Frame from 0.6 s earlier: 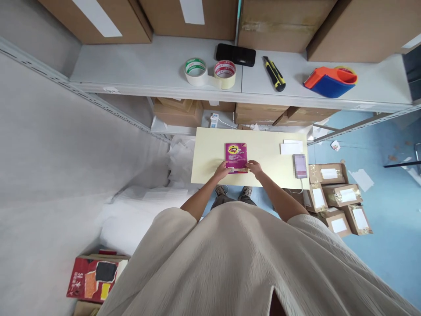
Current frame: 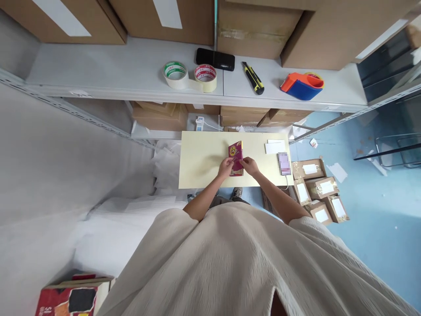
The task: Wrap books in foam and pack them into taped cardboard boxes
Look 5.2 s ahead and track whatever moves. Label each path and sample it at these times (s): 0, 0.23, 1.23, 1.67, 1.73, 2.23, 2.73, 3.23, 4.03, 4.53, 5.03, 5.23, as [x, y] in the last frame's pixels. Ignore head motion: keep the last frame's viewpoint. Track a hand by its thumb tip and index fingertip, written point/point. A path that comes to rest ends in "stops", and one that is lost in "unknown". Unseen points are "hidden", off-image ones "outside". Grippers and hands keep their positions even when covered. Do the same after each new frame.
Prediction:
magenta book: [236, 158] [225, 159] [206, 155] [195, 149] [194, 148] [192, 145] [190, 146] [194, 147] stops
orange and blue tape dispenser: [303, 85] [303, 85] [303, 85] [303, 85] [303, 85] [303, 85] [303, 85] [299, 87] [270, 164] [270, 166] [275, 170] [275, 170]
left hand: [233, 162]/[234, 159] [220, 158]/[218, 155] [211, 178]/[208, 163] [200, 172]/[196, 156] [200, 171]/[195, 155] [196, 167]/[193, 153] [203, 169]/[203, 159] [219, 172]/[219, 164] [222, 175]/[224, 170] [216, 176]/[219, 171] [205, 177]/[209, 172] [205, 181]/[207, 174]
right hand: [239, 160]/[240, 162] [229, 159]/[229, 163] [213, 171]/[211, 167] [203, 164]/[199, 160] [202, 163]/[198, 160] [206, 159]/[203, 155] [276, 113]/[274, 107] [302, 93]/[302, 84] [269, 170]/[269, 169] [271, 171]/[269, 170] [253, 166]/[250, 165] [248, 164]/[245, 163]

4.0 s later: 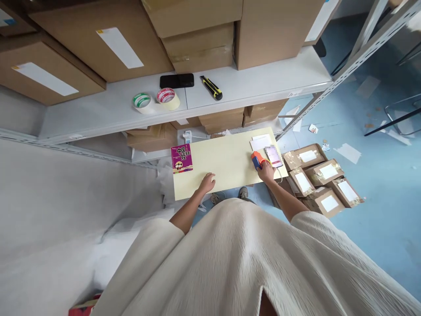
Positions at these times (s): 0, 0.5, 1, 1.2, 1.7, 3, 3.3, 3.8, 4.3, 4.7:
white foam sheet: hidden hidden [114, 273] [114, 273] [114, 273] [132, 287] [126, 299] [129, 298] [137, 254] [162, 227]
left hand: [214, 180]/[216, 176] [208, 182]/[211, 177] [198, 185]/[201, 180] [197, 190]/[199, 183] [201, 224]/[199, 216] [177, 277]/[173, 265] [176, 277]/[173, 266] [173, 278]/[172, 268] [170, 271]/[167, 261] [187, 224]/[184, 213]
right hand: [259, 167]/[259, 166] [259, 167]/[259, 167] [239, 166]/[237, 166] [233, 165]/[232, 164] [221, 188]/[220, 189] [175, 240]/[173, 236] [171, 243]/[172, 244] [155, 236]/[158, 235] [176, 207]/[177, 205] [200, 187]/[202, 186]

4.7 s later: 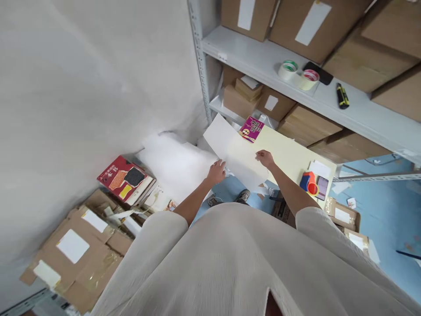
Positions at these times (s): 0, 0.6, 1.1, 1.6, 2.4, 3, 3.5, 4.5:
magenta book: [251, 129] [251, 129] [251, 129] [251, 129] [251, 127] [256, 125] [276, 138] [267, 154]
white foam sheet: [236, 151] [270, 149] [275, 146] [266, 139] [255, 130] [256, 131] [262, 137] [276, 139]
left hand: [223, 171]/[226, 163] [250, 169]/[252, 161] [248, 167]/[250, 162] [244, 149]/[246, 141] [243, 151]/[246, 138] [242, 150]/[244, 138] [247, 145]/[247, 135] [264, 169]/[272, 163]
right hand: [255, 155]/[256, 155] [278, 154]/[275, 154] [281, 154]/[278, 152] [269, 145]/[269, 145] [254, 134]/[255, 135] [259, 130]/[259, 132] [278, 143]/[279, 146] [281, 168]/[283, 167]

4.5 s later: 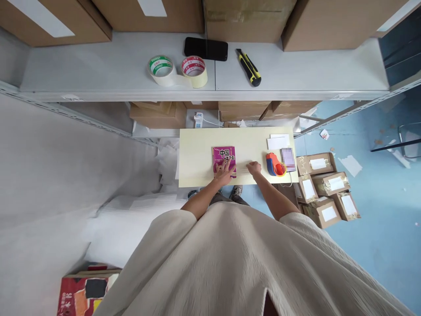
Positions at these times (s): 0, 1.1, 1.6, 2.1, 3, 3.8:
magenta book: [224, 162] [223, 162] [221, 162] [222, 162] [234, 161] [214, 162]
white foam sheet: [214, 162] [207, 162] [209, 162] [209, 163] [230, 160] [213, 162]
left hand: [230, 178]/[235, 165] [220, 171]/[221, 162] [220, 173]/[223, 161] [222, 174]/[225, 163] [239, 162]/[236, 163] [211, 165]/[209, 165]
right hand: [246, 166]/[248, 162] [233, 168]/[235, 164] [222, 173]/[222, 166] unknown

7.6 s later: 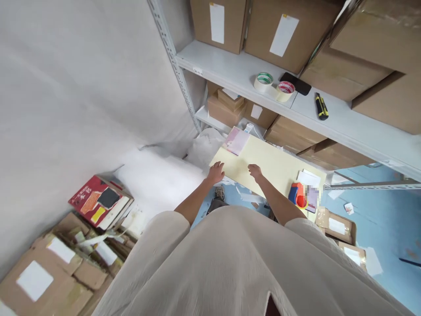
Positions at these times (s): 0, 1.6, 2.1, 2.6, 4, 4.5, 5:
flattened cardboard box with several labels: hidden [68, 305] [68, 305] [68, 305] [85, 291] [68, 299] [48, 309]
flattened cardboard box with a square white label: [38, 283] [38, 283] [61, 289] [49, 297] [55, 296] [30, 314] outside
left hand: [223, 173]/[225, 164] [101, 310]/[94, 293] [114, 288]/[97, 279] [112, 285]/[89, 279] [118, 286]/[98, 281] [99, 295]/[70, 294] [105, 297]/[66, 302]

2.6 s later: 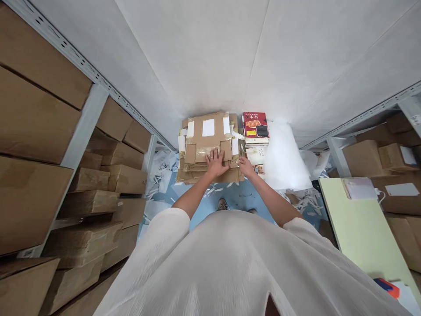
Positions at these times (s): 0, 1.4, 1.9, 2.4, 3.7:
flattened cardboard box with a square white label: [209, 138] [209, 140] [204, 136] [203, 137] [199, 140]

